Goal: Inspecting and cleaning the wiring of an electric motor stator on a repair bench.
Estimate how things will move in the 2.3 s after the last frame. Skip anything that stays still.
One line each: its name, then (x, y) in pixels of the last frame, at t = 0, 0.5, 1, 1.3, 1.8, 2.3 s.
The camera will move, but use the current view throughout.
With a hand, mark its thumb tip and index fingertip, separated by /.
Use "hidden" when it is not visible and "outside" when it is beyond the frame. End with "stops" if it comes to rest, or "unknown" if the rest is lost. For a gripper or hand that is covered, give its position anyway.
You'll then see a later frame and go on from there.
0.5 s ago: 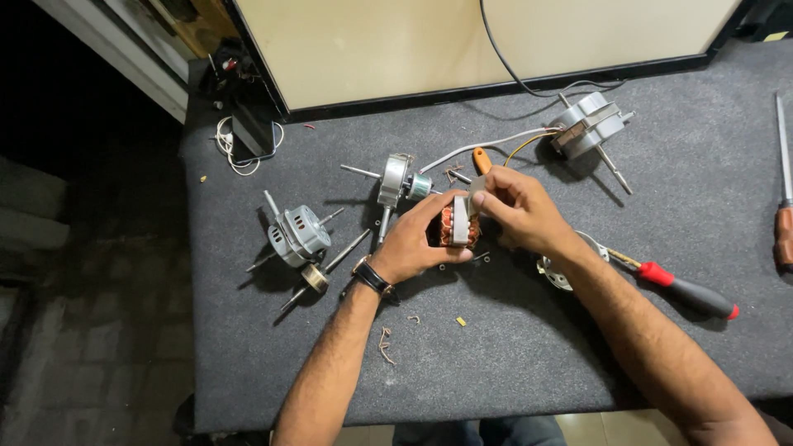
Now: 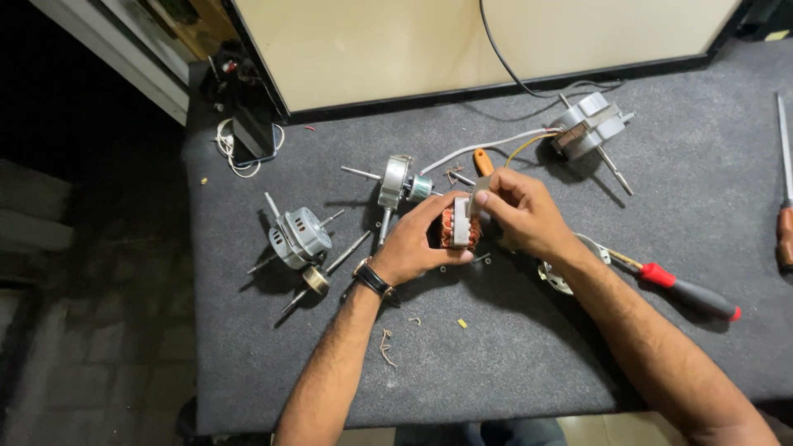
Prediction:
right hand: (476, 197)/(487, 207) (469, 208)/(482, 217) (470, 207)/(485, 216) (468, 213)/(486, 220) (472, 197)/(484, 207) (474, 201)/(488, 206)

